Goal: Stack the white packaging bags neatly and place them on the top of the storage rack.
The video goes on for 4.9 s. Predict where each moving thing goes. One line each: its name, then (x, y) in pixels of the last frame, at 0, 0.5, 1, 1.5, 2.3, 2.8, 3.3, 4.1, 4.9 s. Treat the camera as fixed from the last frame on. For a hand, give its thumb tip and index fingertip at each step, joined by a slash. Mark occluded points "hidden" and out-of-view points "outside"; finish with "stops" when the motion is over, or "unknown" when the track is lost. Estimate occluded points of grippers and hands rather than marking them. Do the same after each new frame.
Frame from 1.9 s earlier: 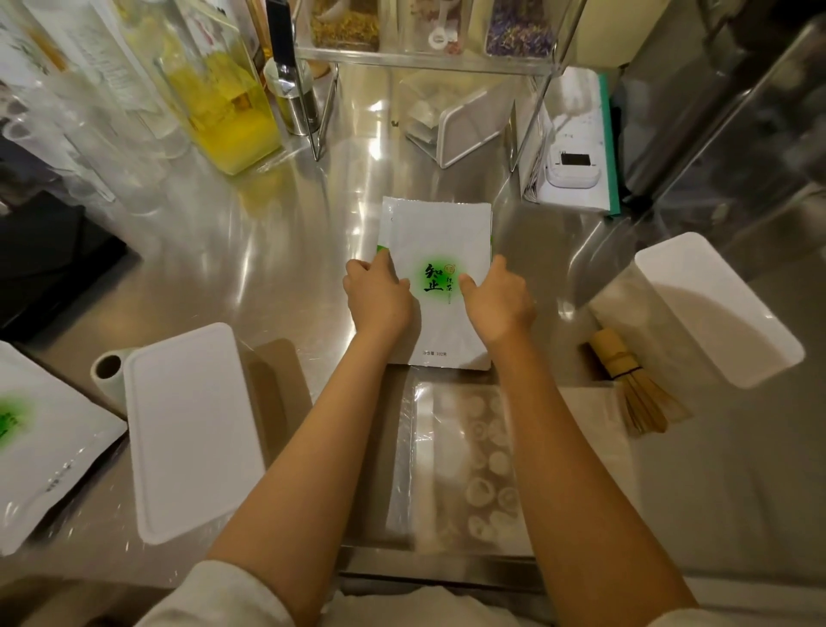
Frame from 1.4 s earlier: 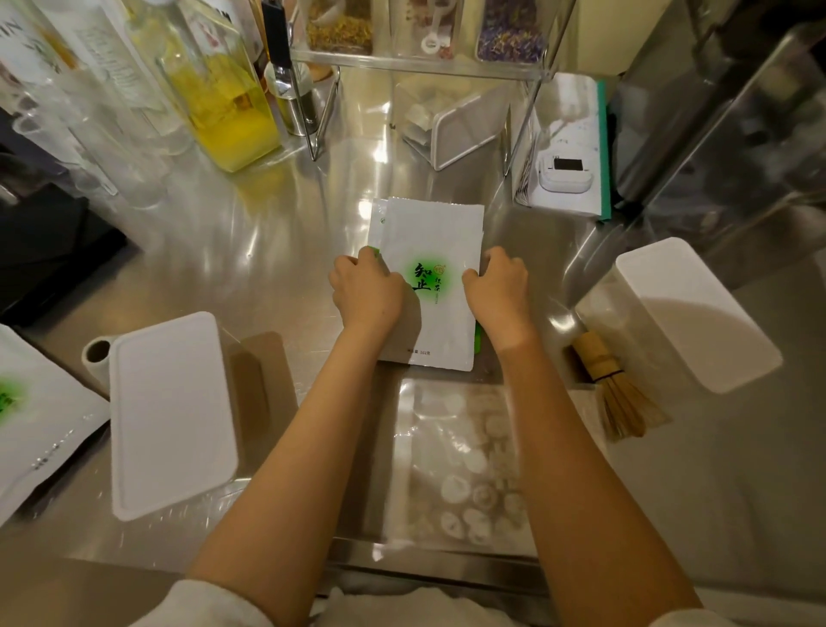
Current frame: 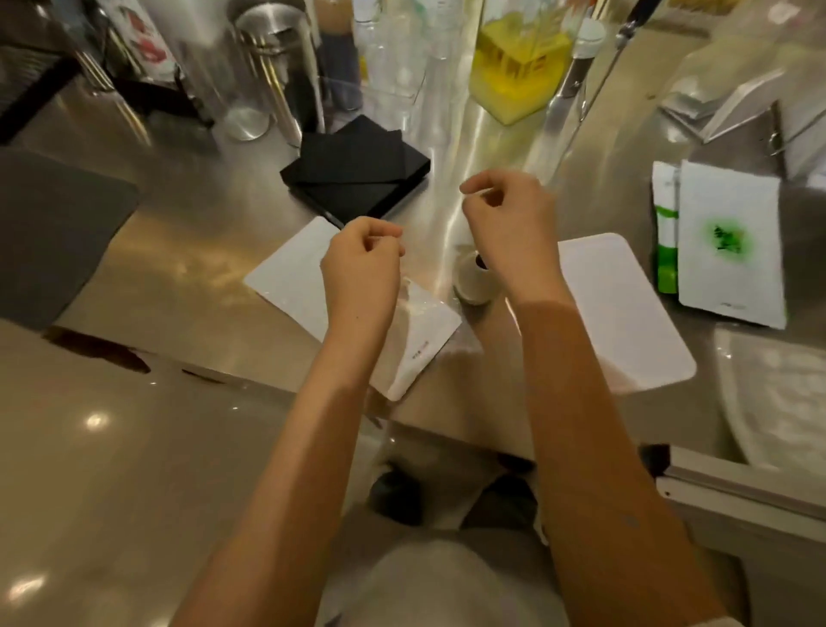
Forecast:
white pouch with green logo: (351, 305) (351, 305) (348, 308) (338, 290) (452, 219) (658, 195) (758, 237) (689, 251) (730, 222)
left hand: (385, 242)/(403, 229) (277, 309)/(281, 303) (285, 310)/(277, 294) (278, 272)/(268, 251) (412, 200)/(399, 160) (651, 183)/(656, 123) (779, 222)/(759, 163) (701, 223)/(662, 210) (729, 211)/(722, 195)
right hand: (481, 191)/(462, 178) (376, 276)/(394, 256) (371, 282)/(387, 268) (359, 265)/(373, 267) (503, 182)/(507, 206) (736, 163)/(760, 190) outside/(818, 206) (740, 223)/(775, 232) (778, 208)/(792, 201)

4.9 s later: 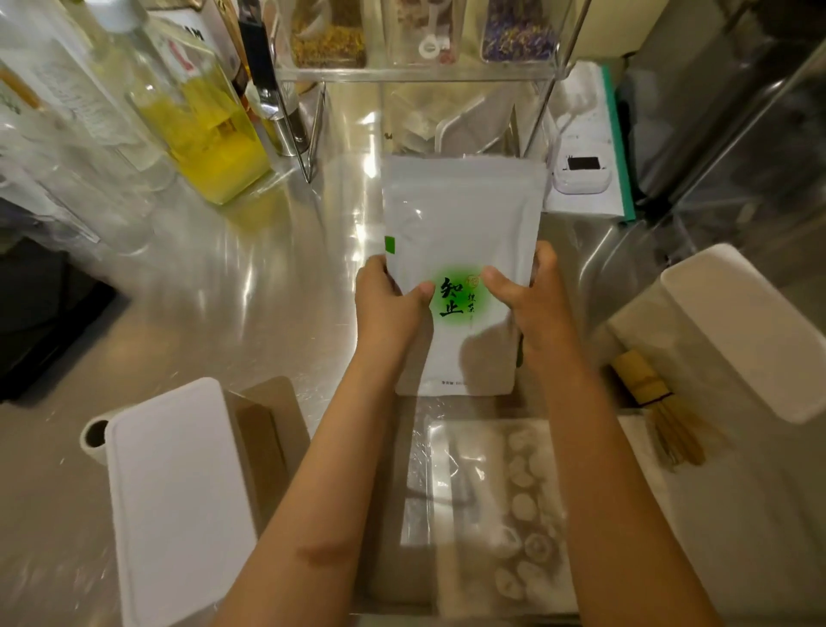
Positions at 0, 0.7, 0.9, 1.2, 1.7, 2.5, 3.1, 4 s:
white pouch with green logo: (458, 278) (486, 261) (488, 258) (486, 260) (480, 250) outside outside outside
left hand: (427, 281)/(414, 266) (466, 291)/(427, 240) (472, 286)/(435, 218) (462, 297)/(433, 244) (449, 303)/(434, 264) (465, 49)/outside outside outside
right hand: (475, 269)/(506, 248) (525, 271)/(555, 195) (536, 262)/(565, 172) (516, 278)/(537, 214) (478, 299)/(511, 275) (534, 61)/outside outside outside

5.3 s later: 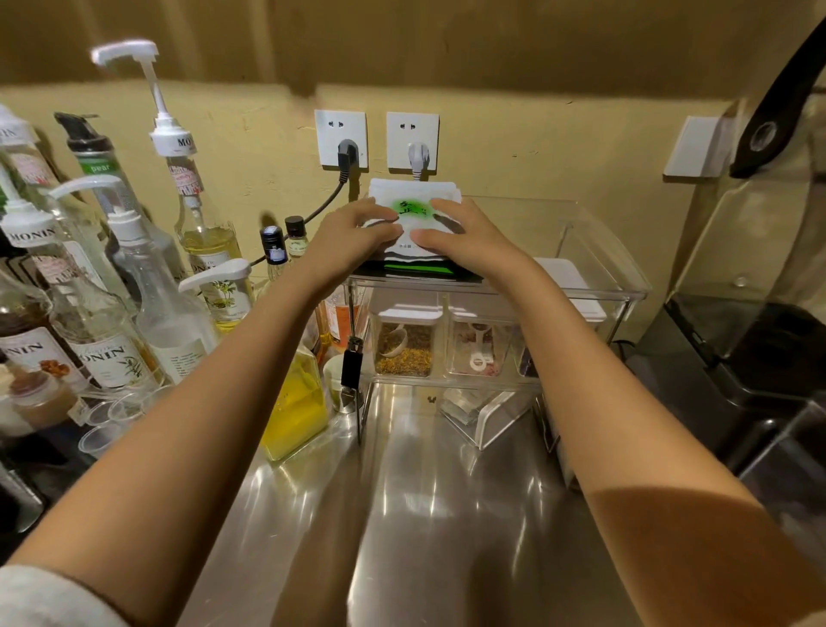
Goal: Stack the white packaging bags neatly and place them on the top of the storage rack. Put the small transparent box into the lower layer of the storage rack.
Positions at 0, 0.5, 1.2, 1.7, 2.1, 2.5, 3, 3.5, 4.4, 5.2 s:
white pouch with green logo: (414, 217) (415, 215) (416, 215) (415, 214) (415, 213) (415, 224) (414, 240) (414, 240) hidden hidden
green and white pouch: (418, 269) hidden hidden hidden (416, 265) (412, 272) (410, 284) (410, 284) hidden hidden
left hand: (399, 226)/(398, 217) (410, 233)/(406, 220) (412, 249)/(402, 223) (411, 245)/(399, 221) (408, 252)/(390, 220) (402, 278)/(391, 243) (424, 381)/(413, 341) (450, 487)/(441, 441) (481, 445)/(441, 410) (507, 414)/(449, 372)
right hand: (404, 230)/(424, 199) (384, 265)/(404, 213) (404, 265)/(418, 221) (402, 261)/(420, 219) (426, 251)/(435, 219) (453, 270)/(449, 236) (472, 364)/(455, 336) (497, 481)/(475, 456) (508, 435)/(512, 418) (490, 394)/(515, 407)

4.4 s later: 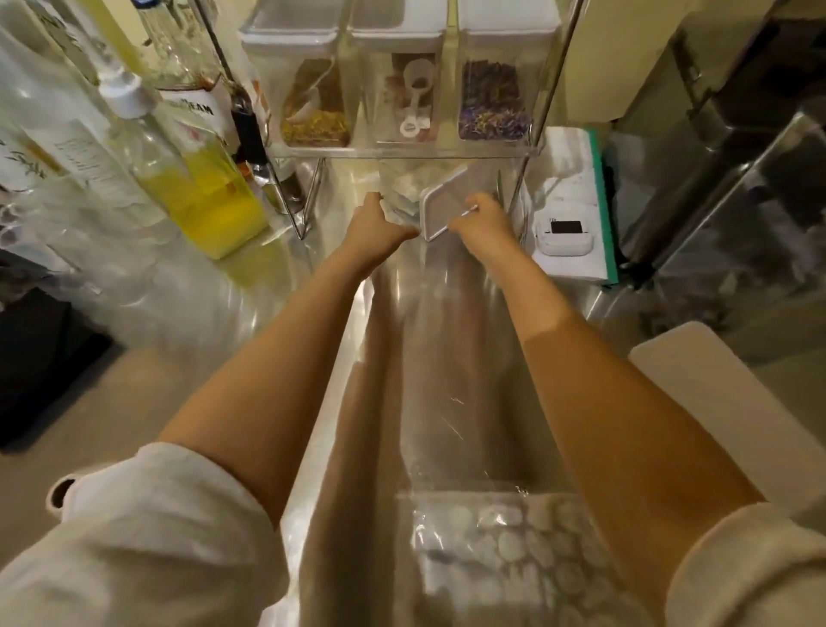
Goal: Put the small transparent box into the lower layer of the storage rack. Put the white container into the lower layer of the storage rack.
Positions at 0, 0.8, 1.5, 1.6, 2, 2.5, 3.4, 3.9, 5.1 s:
small transparent box with white lid: (432, 207) (433, 202) (411, 196) (403, 198) (384, 203) (335, 199) (319, 198) stops
left hand: (418, 227)/(379, 196) (447, 191)/(393, 155) (381, 175)/(398, 195) (378, 179)/(397, 197) (358, 179)/(365, 198) (303, 166)/(280, 192) (290, 173)/(298, 184) (305, 225)/(299, 226) (344, 469)/(353, 448)
right hand: (451, 216)/(461, 202) (436, 176)/(474, 198) (408, 178)/(425, 163) (406, 178)/(423, 163) (382, 188)/(412, 168) (328, 177)/(375, 163) (293, 160)/(352, 157) (338, 204)/(365, 203) (392, 412)/(373, 417)

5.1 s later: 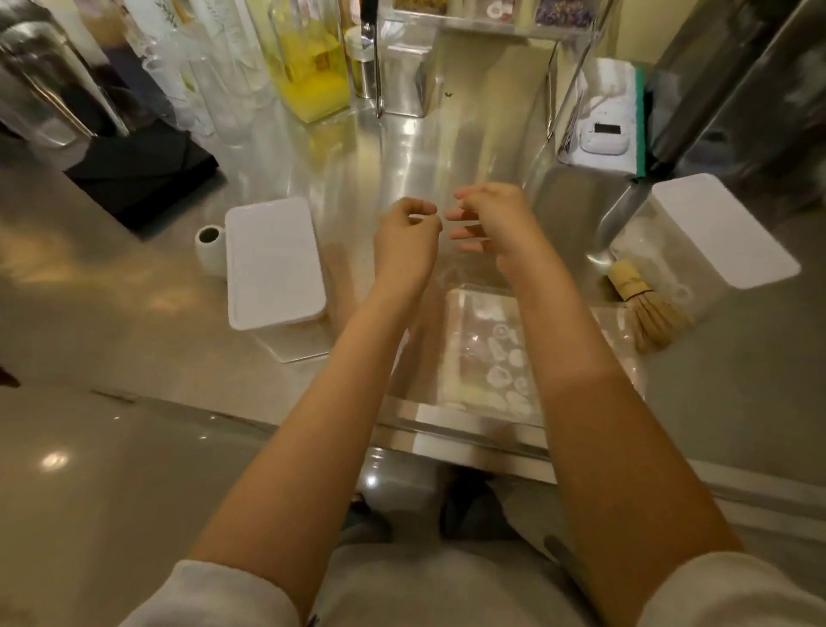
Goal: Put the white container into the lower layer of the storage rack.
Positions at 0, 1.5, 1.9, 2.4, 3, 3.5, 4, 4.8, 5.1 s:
white-lidded container of brown powder: (277, 271) (358, 245) (430, 196) (471, 154) (488, 123) (512, 88) (523, 84) (541, 85) (541, 85)
left hand: (431, 222)/(439, 208) (313, 248)/(314, 213) (404, 192)/(399, 160) (458, 142)/(445, 137) (474, 136)/(470, 108) (503, 85)/(495, 81) (516, 75)/(514, 78) (537, 58)/(513, 65) (536, 58)/(512, 67)
right hand: (465, 202)/(452, 197) (359, 236)/(375, 257) (437, 185)/(445, 208) (492, 146)/(491, 153) (483, 148)/(511, 112) (510, 104)/(533, 84) (523, 89)/(533, 85) (542, 67)/(541, 104) (539, 68)/(538, 102)

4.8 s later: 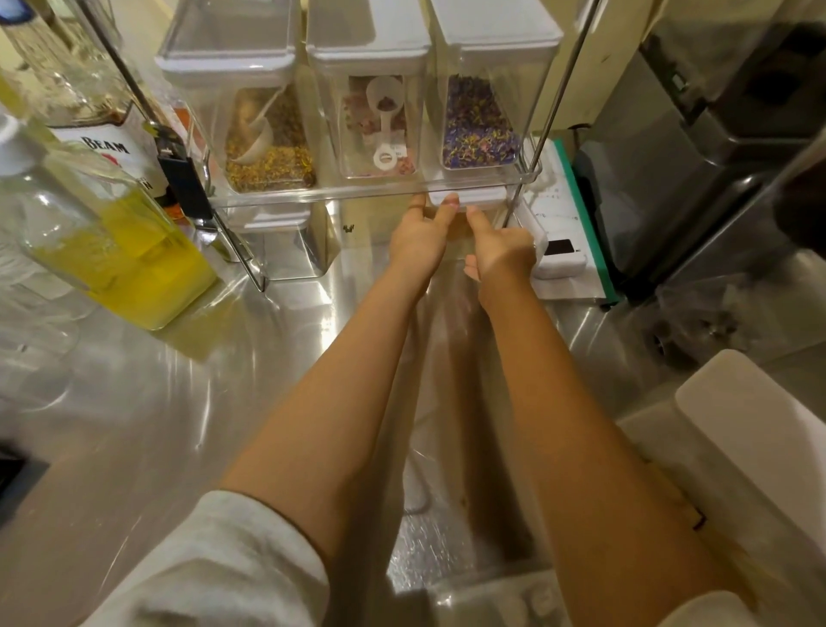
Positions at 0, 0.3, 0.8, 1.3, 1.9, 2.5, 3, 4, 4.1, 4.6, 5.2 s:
white-lidded container of white powder: (755, 446) (755, 446) (755, 446) (755, 446) (755, 446) (736, 421) (759, 390) (446, 396) (445, 401) (448, 413) (383, 277)
left hand: (454, 193)/(423, 191) (453, 193)/(421, 193) (440, 211)/(412, 206) (445, 293)/(448, 274) (608, 415)/(617, 406) (726, 465)/(671, 392) (740, 440)/(676, 356) (433, 444)/(426, 380) (428, 445)/(424, 379) (412, 453)/(424, 412) (357, 321)/(368, 320)
right hand: (463, 202)/(471, 232) (460, 203)/(466, 230) (457, 241)/(445, 254) (492, 291)/(473, 280) (664, 423)/(668, 373) (712, 473)/(793, 401) (735, 438)/outside (422, 429)/(503, 346) (412, 458)/(484, 362) (429, 493)/(470, 390) (367, 325)/(404, 273)

